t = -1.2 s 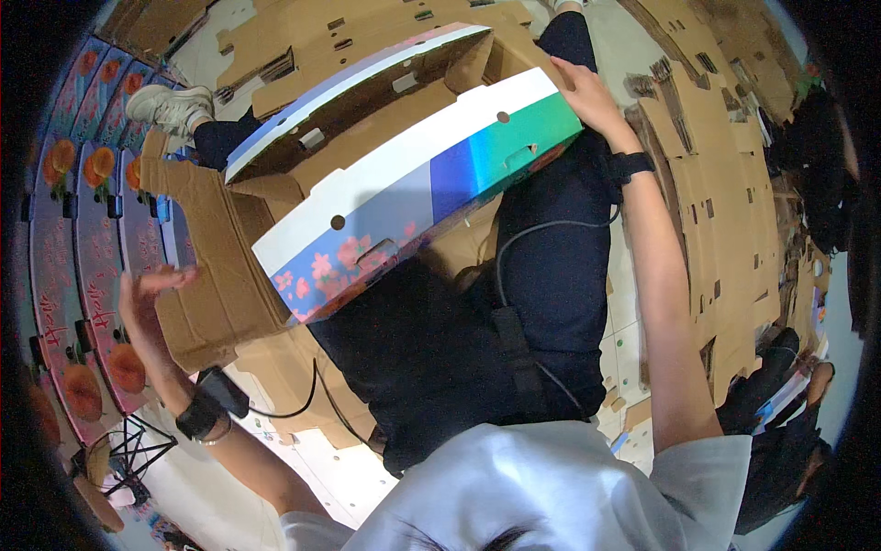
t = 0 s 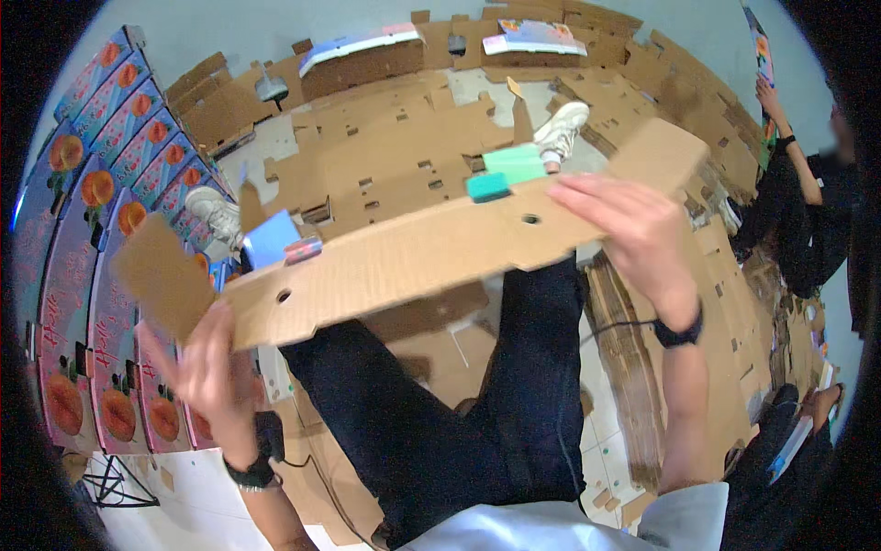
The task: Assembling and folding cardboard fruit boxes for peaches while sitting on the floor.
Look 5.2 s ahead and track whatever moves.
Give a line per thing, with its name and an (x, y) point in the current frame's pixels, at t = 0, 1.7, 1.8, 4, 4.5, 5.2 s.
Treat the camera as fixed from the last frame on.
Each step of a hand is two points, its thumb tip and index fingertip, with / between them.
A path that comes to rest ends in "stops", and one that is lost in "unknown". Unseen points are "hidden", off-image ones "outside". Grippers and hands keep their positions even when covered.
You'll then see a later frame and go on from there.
peach-print cardboard box with green and blue side: (406, 255) (374, 153) (376, 153) (390, 173) stops
peach-print cardboard box with yellow and blue end flaps: hidden hidden hidden hidden (383, 227) (394, 315)
left hand: (238, 332)/(229, 315) (333, 269)/(319, 236) (333, 270)/(319, 236) unknown
right hand: (595, 225)/(568, 203) (502, 213)/(489, 181) (503, 212)/(489, 182) (433, 307)/(418, 298) (543, 297)/(532, 279) (472, 370)/(451, 341)

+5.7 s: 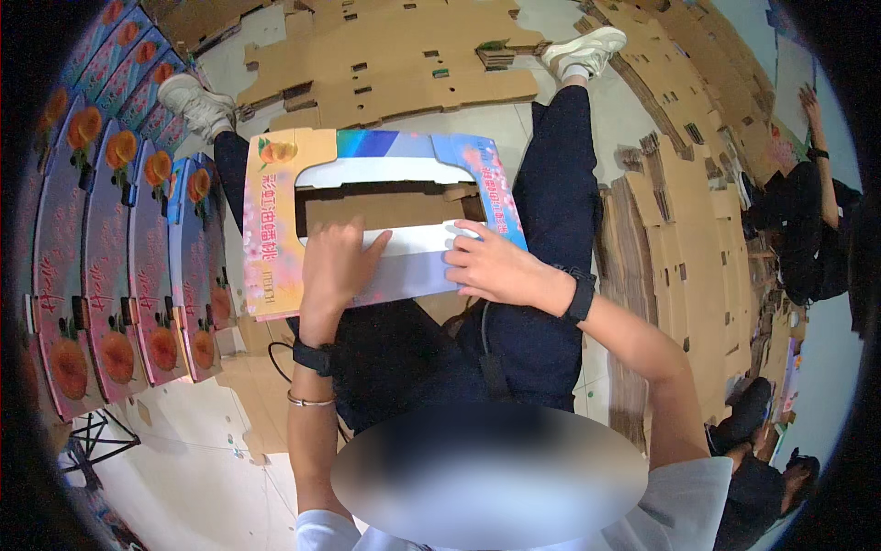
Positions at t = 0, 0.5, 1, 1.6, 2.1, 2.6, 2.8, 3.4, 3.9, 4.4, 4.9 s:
peach-print cardboard box with yellow and blue end flaps: (383, 218) (381, 222) (380, 217) (383, 219) (374, 212) (352, 205) (358, 221) (362, 227) (346, 268) (357, 268) (362, 267)
left hand: (383, 236)/(359, 238) (387, 247)/(358, 249) (326, 267)/(318, 241) (313, 278)/(316, 255) (218, 262)/(189, 234) (233, 253)/(212, 230) (342, 262)/(342, 232) (323, 264)/(303, 205) (365, 281)/(351, 281) (388, 288)/(359, 288) (373, 274)/(351, 267)
right hand: (464, 295)/(460, 279) (467, 304)/(469, 291) (470, 291)/(466, 273) (466, 297)/(443, 254) (460, 265)/(411, 204) (440, 125)/(374, 129) (395, 211)/(379, 202) (366, 267)/(391, 279) (414, 296)/(404, 280) (428, 349)/(426, 340) (434, 350)/(438, 341)

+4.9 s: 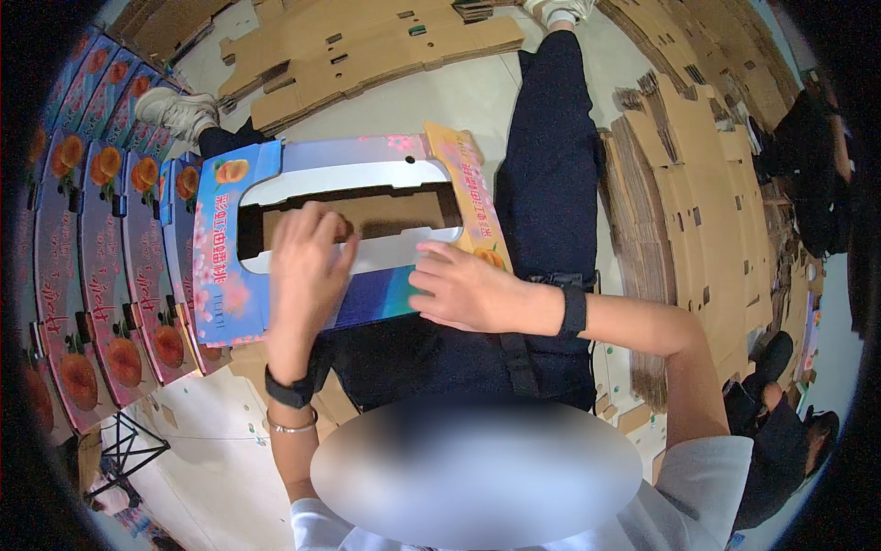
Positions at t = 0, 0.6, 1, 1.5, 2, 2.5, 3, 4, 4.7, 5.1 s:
peach-print cardboard box with yellow and blue end flaps: (347, 234) (343, 206) (322, 195) (331, 192) (334, 196) (341, 194) (359, 206) (335, 237) outside outside
left hand: (359, 240)/(336, 236) (280, 238)/(271, 252) (349, 235)/(332, 220) (364, 228)/(338, 236) (372, 230)/(339, 244) (367, 227)/(336, 238) (351, 269)/(326, 279) (184, 385)/(191, 365) (353, 215)/(379, 200) (370, 226)/(386, 217)
right hand: (433, 313)/(435, 304) (448, 254)/(400, 212) (384, 239)/(383, 222) (380, 235)/(392, 232) (388, 240)/(400, 249) (395, 232)/(399, 248) (429, 168)/(409, 152) (490, 210)/(476, 201) unknown

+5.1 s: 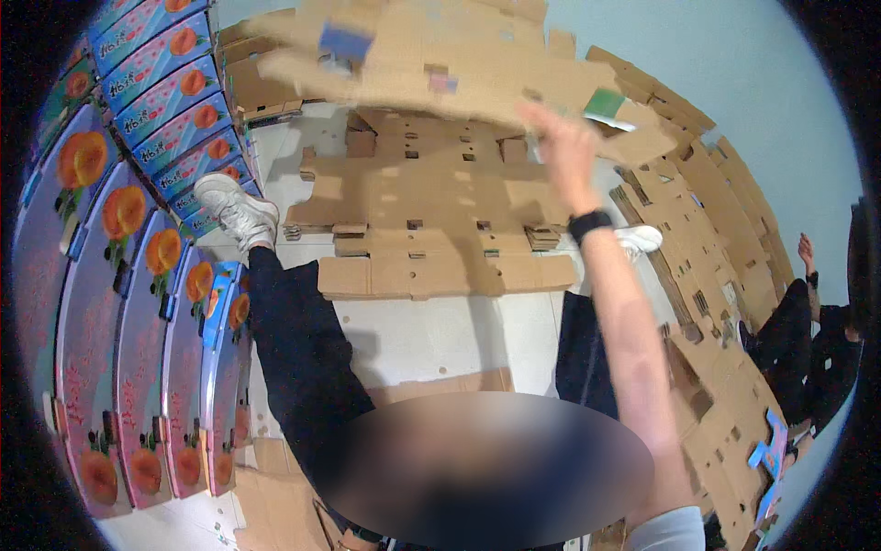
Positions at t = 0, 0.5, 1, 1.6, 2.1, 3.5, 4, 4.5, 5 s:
peach-print cardboard box with yellow and blue end flaps: (454, 69) (439, 213) stops
left hand: (413, 437)/(427, 431) (431, 438)/(436, 436) (440, 444)/(444, 445) (447, 448)/(449, 447) (445, 447)/(448, 449) (442, 441)/(453, 454) (443, 444)/(451, 453) (365, 442)/(378, 430) unknown
right hand: (549, 134)/(524, 110) (493, 272)/(478, 253) (466, 307)/(459, 271) (433, 294)/(415, 273) (423, 292)/(417, 284) (491, 301)/(498, 280) (487, 301)/(496, 282) (474, 344)/(462, 313) (409, 454)/(393, 434)

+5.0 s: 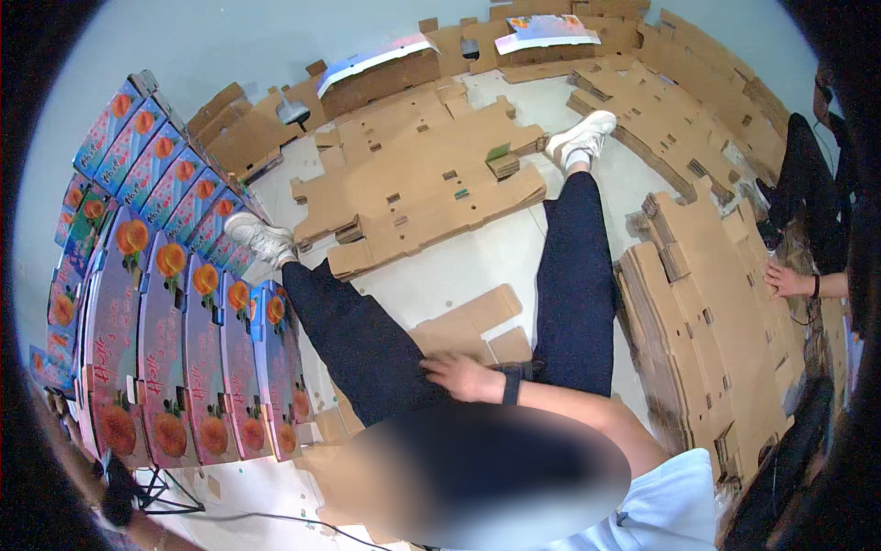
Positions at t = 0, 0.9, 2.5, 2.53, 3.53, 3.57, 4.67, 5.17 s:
peach-print cardboard box with pink and blue end flaps: hidden (177, 180) (431, 318) stops
right hand: (443, 389)/(424, 374) (571, 530)/(477, 524) (516, 347)/(505, 338) (517, 347)/(506, 339) (521, 352)/(514, 340) (520, 353)/(513, 341) (519, 348)/(520, 335) (522, 340)/(515, 332)

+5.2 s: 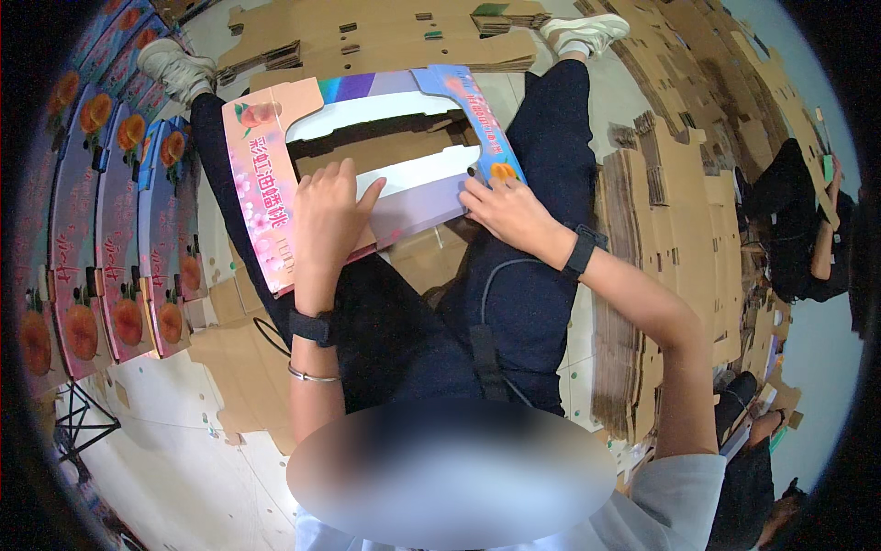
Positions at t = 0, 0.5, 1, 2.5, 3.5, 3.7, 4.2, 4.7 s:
left hand: (379, 182)/(348, 183) (379, 191)/(351, 187) (377, 181)/(345, 179) (373, 175)/(346, 182) (370, 177)/(341, 191) (369, 175)/(340, 188) (360, 175)/(337, 190) (354, 171)/(344, 176)
right hand: (479, 211)/(474, 199) (475, 216)/(476, 205) (472, 212)/(477, 199) (386, 224)/(371, 209) (377, 219)/(366, 237) (381, 235)/(361, 231) (378, 237)/(362, 247) (372, 228)/(371, 214)

